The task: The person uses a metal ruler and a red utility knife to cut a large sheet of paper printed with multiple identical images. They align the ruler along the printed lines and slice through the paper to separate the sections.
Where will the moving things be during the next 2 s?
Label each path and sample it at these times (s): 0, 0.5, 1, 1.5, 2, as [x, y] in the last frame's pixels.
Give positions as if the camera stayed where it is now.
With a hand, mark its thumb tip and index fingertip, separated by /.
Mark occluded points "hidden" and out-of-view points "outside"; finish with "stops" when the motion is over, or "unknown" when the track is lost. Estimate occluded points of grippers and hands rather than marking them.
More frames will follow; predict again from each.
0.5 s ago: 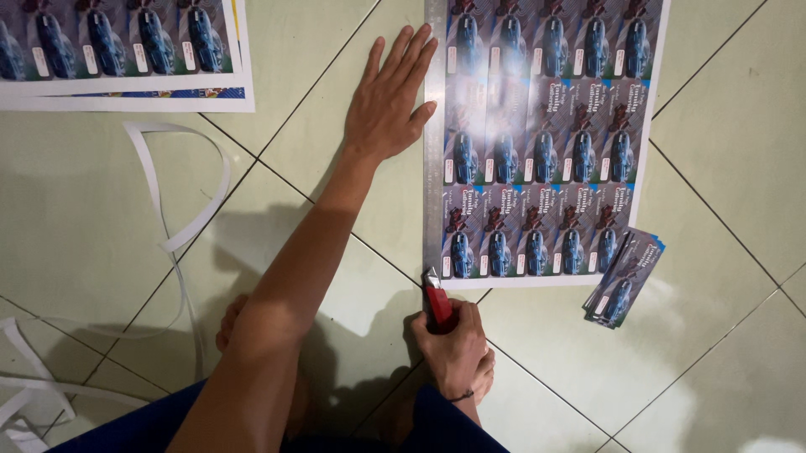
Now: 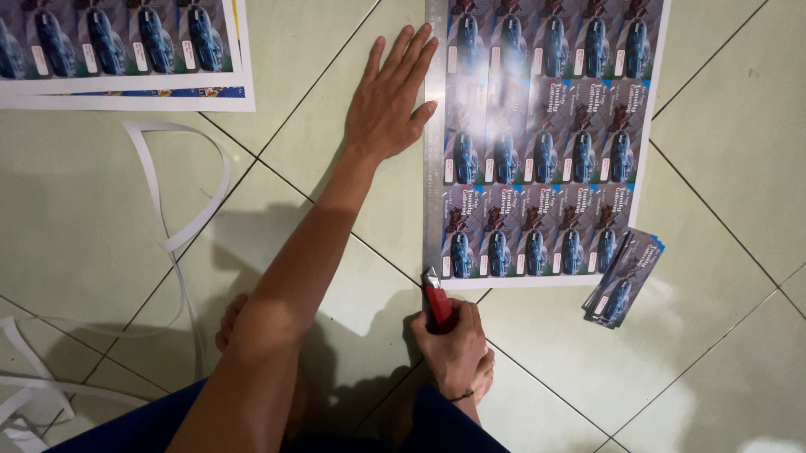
red utility knife: [438, 302] [438, 302] [439, 301] [438, 302] [467, 268]
right hand: [426, 317]/[446, 308] [426, 316]/[447, 307] [426, 315]/[446, 308] [426, 316]/[446, 307] [438, 283]/[465, 293]

